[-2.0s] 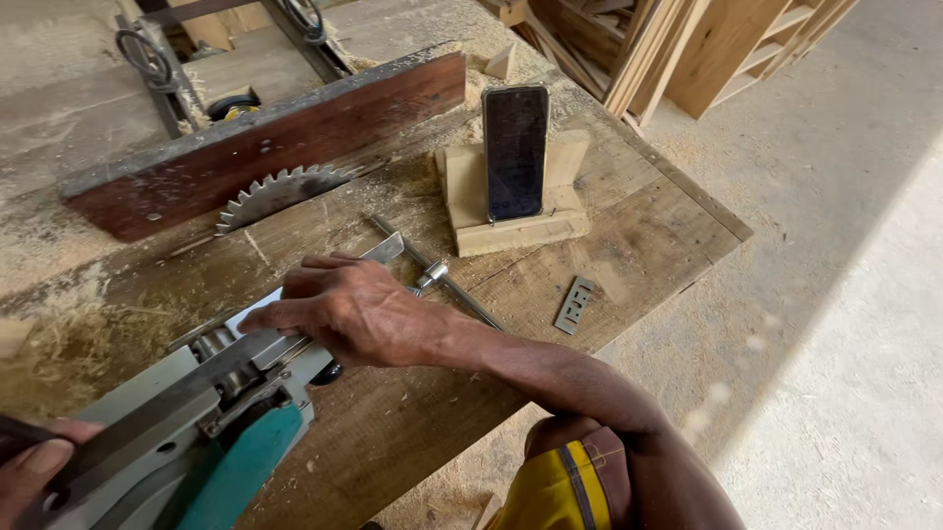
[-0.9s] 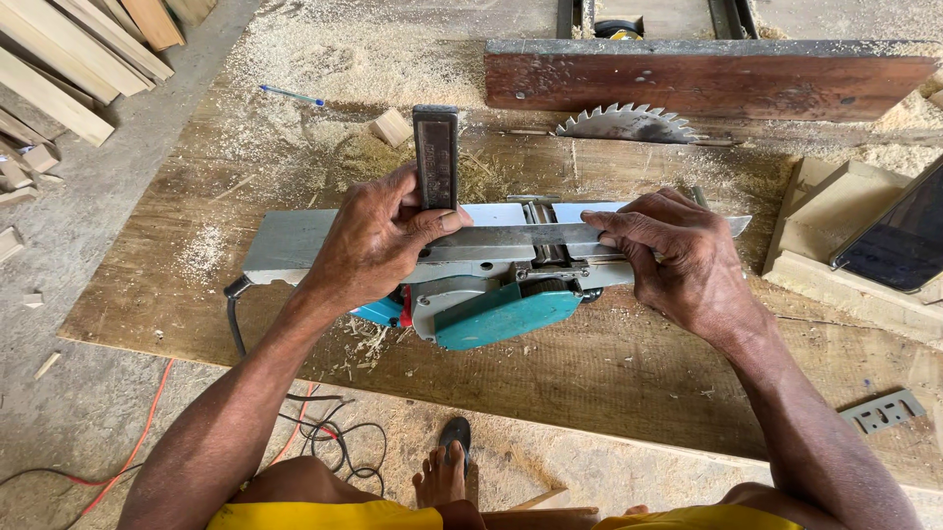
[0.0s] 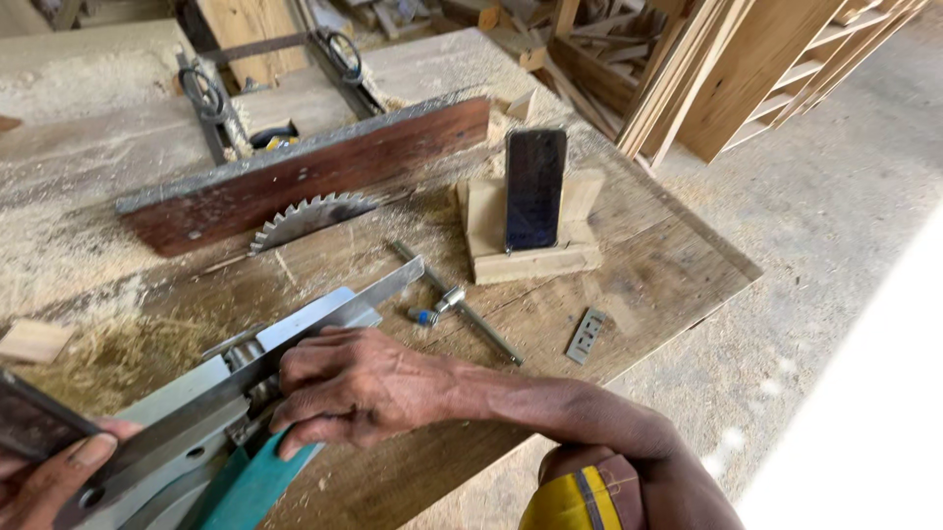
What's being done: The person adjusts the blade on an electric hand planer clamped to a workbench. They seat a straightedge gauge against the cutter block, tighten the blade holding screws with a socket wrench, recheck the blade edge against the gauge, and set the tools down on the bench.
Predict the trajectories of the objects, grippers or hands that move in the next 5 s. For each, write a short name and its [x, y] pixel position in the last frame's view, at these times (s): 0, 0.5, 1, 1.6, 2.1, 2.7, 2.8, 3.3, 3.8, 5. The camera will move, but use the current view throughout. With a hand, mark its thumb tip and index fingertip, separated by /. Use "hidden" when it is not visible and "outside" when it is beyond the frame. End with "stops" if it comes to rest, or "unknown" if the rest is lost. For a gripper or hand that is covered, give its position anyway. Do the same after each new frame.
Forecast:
steel try square with dark handle: [184, 415] [175, 417] [198, 391] [194, 392] [194, 392] [195, 391] [194, 391] [178, 399] stops
teal and silver electric hand planer: [192, 434] [197, 447] [199, 439] [186, 449] [178, 454] [175, 454] [159, 458] [159, 458] [159, 458] [152, 466]
left hand: [131, 401]/[149, 394] [122, 411]/[114, 415] [120, 415]/[108, 397] [120, 416]/[108, 399] [122, 415]/[110, 398] [118, 418]/[109, 394] [118, 416]/[106, 399] [114, 415]/[102, 405] stops
right hand: [302, 461]/[284, 436] [299, 442]/[281, 430] [298, 429]/[280, 416] [291, 435]/[260, 418] [290, 433]/[261, 418] [291, 424]/[272, 409] [286, 394]/[266, 389] [300, 336]/[278, 326] [306, 331]/[264, 322] [284, 441]/[253, 421]

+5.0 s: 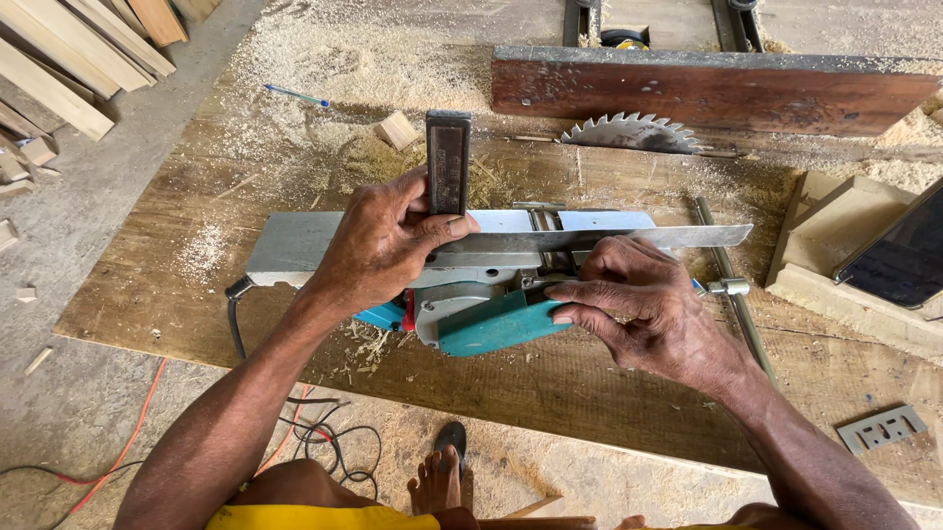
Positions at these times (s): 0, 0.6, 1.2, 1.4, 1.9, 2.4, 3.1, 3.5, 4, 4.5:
steel try square with dark handle: [508, 241] [510, 242] [509, 203] [513, 199] [510, 204] [505, 204] [506, 205] [521, 210] [551, 266] [784, 230]
teal and silver electric hand planer: [457, 277] [458, 278] [463, 269] [469, 268] [469, 268] [465, 266] [467, 269] [473, 275] [565, 301] [516, 297]
left hand: [468, 228]/[460, 211] [467, 229]/[461, 211] [468, 190]/[463, 180] [469, 185]/[465, 174] [465, 189]/[463, 178] [459, 189]/[460, 174] [464, 187]/[463, 176] [458, 193]/[451, 183] [449, 212]/[449, 201] [540, 300]/[544, 284]
right hand: [563, 328]/[554, 297] [565, 325]/[556, 296] [574, 324]/[565, 301] [575, 323]/[567, 300] [574, 322]/[569, 301] [569, 325]/[558, 296] [573, 325]/[565, 300] [578, 326]/[561, 306] [661, 298]/[669, 233] [767, 281]/[773, 239]

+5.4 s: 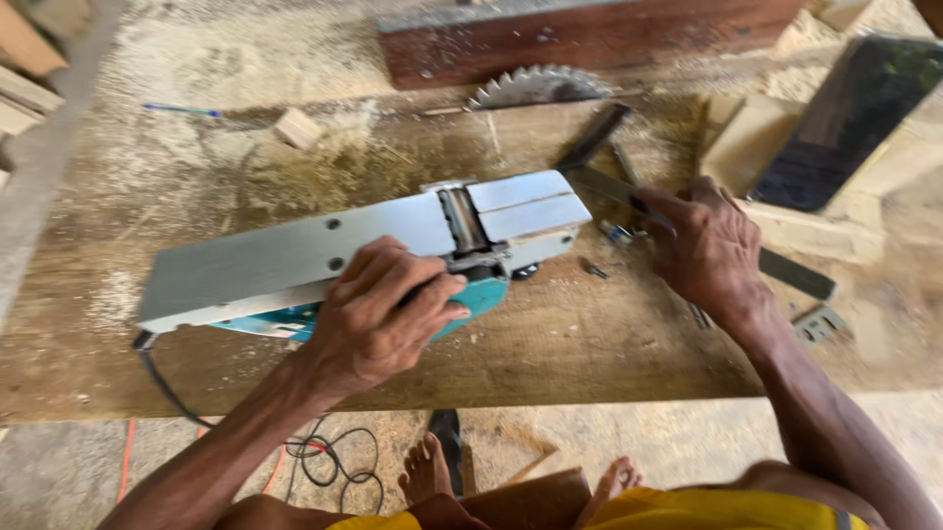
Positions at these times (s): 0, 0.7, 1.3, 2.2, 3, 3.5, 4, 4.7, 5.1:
steel try square with dark handle: [619, 191] [552, 127] stops
small metal socket with blue band: [617, 234] [616, 187] [459, 194] [425, 207] [444, 212] [457, 215] [450, 228] stops
teal and silver electric hand planer: [376, 262] [347, 259] [320, 263] [314, 265] [308, 273] [331, 269] [325, 269] stops
left hand: [465, 317]/[460, 283] [450, 306]/[461, 286] [440, 318]/[462, 285] [438, 319]/[461, 287] [425, 320]/[453, 292] [430, 318]/[455, 294] [436, 314]/[460, 290] stops
right hand: [655, 224]/[639, 191] [617, 200]/[620, 194] [467, 174]/[458, 186] [426, 212]/[412, 201] [442, 213]/[440, 202] [449, 215]/[447, 200] [462, 222]/[440, 208] [462, 233]/[426, 215] [471, 238]/[434, 210]

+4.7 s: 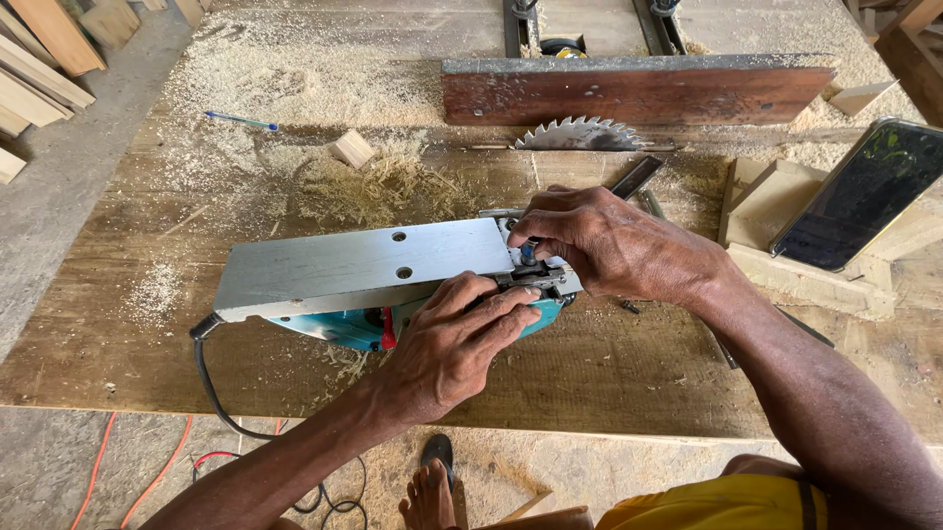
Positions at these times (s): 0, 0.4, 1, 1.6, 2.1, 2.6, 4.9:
chrome T-handle socket wrench: [713, 336] [713, 336] [713, 336] [713, 336] [713, 336] [713, 336] [838, 279]
small metal socket with blue band: [528, 252] [529, 250] [523, 209] [518, 223] [525, 224] [531, 213] hidden
teal and silver electric hand planer: [405, 280] [407, 278] [411, 275] [442, 277] [463, 274] stops
left hand: [502, 337]/[533, 311] [504, 334]/[534, 309] [502, 332]/[530, 308] [498, 340]/[529, 312] [499, 323]/[521, 307] [512, 231]/[509, 201] [531, 251]/[540, 223]
right hand: [542, 260]/[512, 240] [546, 265]/[517, 236] [533, 206]/[516, 196] [533, 221]/[506, 215] [529, 230]/[508, 210] [545, 223]/[535, 185] [719, 271]/[708, 272]

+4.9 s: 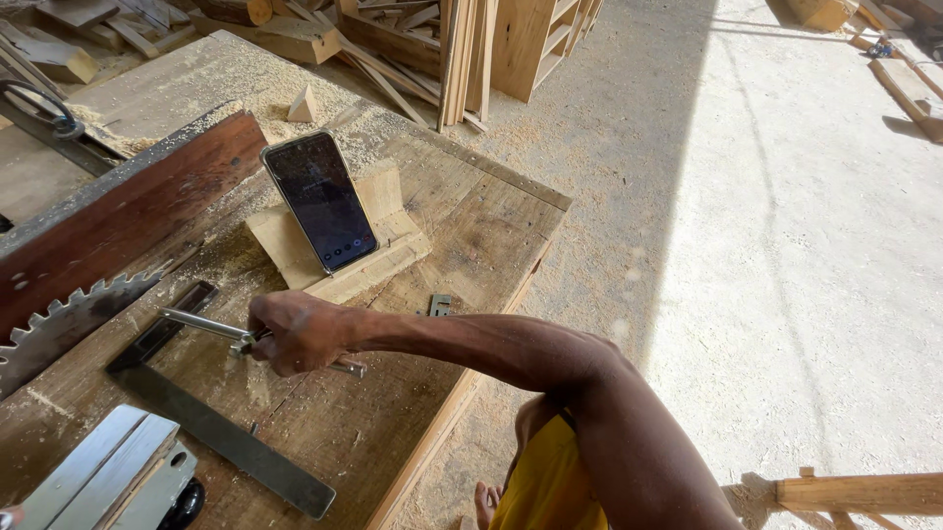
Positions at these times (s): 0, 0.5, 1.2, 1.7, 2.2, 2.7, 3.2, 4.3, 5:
chrome T-handle socket wrench: [258, 340] [89, 408] [40, 450] [48, 462] [32, 463] [44, 437] outside outside outside
small metal socket with blue band: hidden [81, 460] [18, 510] outside outside [40, 502] outside hidden outside
teal and silver electric hand planer: [96, 486] [96, 486] [96, 486] [96, 486] [96, 486] [96, 486] outside outside outside
left hand: [94, 493]/[75, 459] [92, 504]/[58, 454] outside outside outside outside outside outside outside
right hand: [249, 358]/[247, 364] [78, 462]/[36, 418] [18, 491]/outside [19, 528]/outside outside/[8, 504] [38, 460]/[60, 478] outside outside outside

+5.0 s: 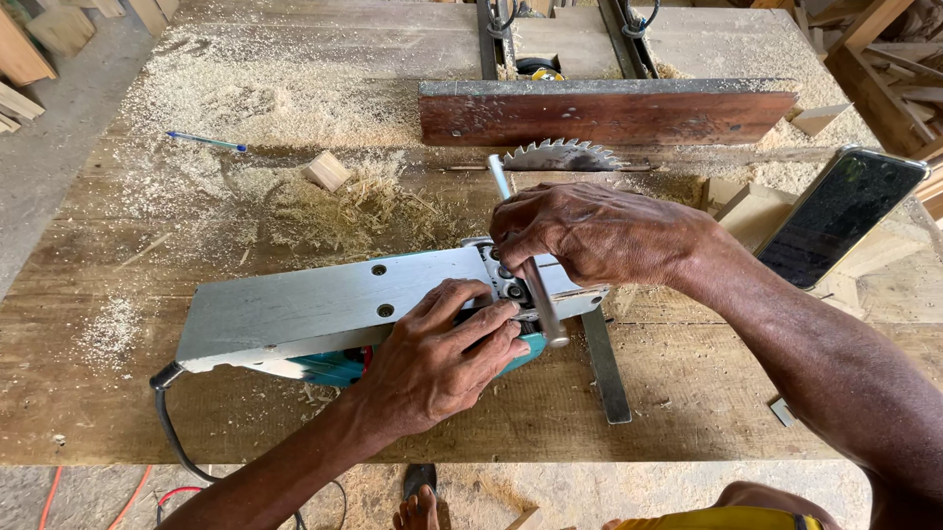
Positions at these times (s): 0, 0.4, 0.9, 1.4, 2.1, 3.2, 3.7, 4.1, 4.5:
small metal socket with blue band: [507, 268] [516, 272] [527, 278] [537, 283] [535, 275] [527, 264] stops
teal and silver electric hand planer: [390, 312] [389, 310] [395, 313] [428, 306] [399, 347] [429, 316] [421, 318] [416, 318] [412, 322]
left hand: [517, 363]/[517, 328] [517, 365]/[513, 331] [516, 365]/[518, 329] [512, 348]/[515, 326] [512, 289]/[508, 262] [465, 244]/[447, 249] [447, 233]/[428, 224] [428, 225]/[417, 238] [442, 227]/[428, 238]
right hand: [550, 261]/[521, 274] [556, 257]/[506, 275] [568, 258]/[494, 267] [539, 290]/[484, 261] [537, 284]/[512, 258] [526, 268]/[515, 234] [522, 264]/[521, 241] [528, 263]/[523, 237] [520, 269]/[522, 245]

